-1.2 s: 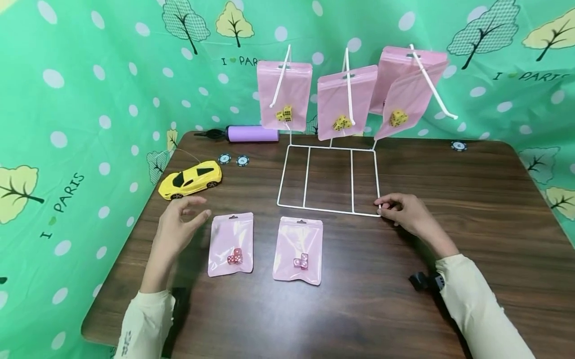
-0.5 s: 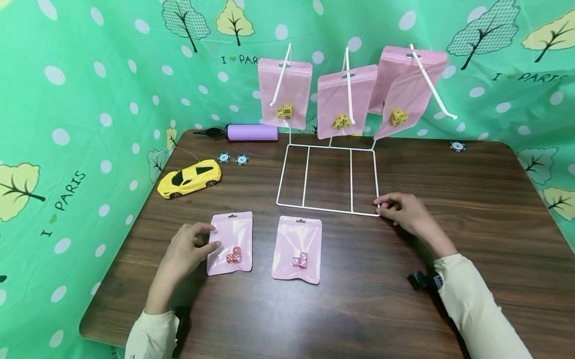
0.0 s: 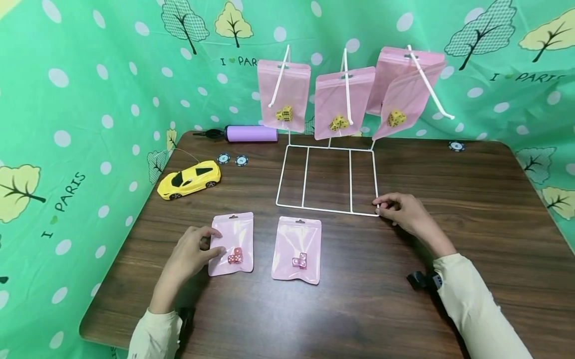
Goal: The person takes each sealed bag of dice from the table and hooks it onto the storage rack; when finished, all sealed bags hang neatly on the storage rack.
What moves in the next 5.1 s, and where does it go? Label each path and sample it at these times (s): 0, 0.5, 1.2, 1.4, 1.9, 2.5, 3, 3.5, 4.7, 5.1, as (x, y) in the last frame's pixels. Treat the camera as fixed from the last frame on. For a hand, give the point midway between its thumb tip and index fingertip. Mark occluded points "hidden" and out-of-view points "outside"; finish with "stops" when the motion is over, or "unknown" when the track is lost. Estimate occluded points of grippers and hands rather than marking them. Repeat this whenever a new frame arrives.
pink bag with red dice: (232, 244) (234, 244) (232, 245) (231, 243) (232, 201) (256, 158) (265, 139) (274, 117) (281, 97) (281, 97)
left hand: (228, 247) (230, 249) (230, 250) (229, 247) (229, 208) (249, 172) (258, 150) (272, 125) (258, 128) (256, 164)

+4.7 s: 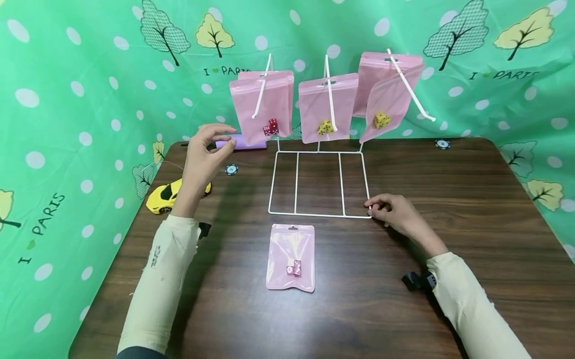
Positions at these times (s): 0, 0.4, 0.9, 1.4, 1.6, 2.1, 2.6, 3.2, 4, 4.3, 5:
pink bag with red dice: (291, 257) (291, 257) (291, 257) (291, 257) (291, 257) (291, 257) (294, 258) (297, 259) (300, 254) (298, 236) (332, 180)
left hand: (243, 136) (243, 173) (264, 221) (271, 241) (276, 246) (282, 252) (288, 256) (290, 260) (294, 256) (296, 241) (317, 193)

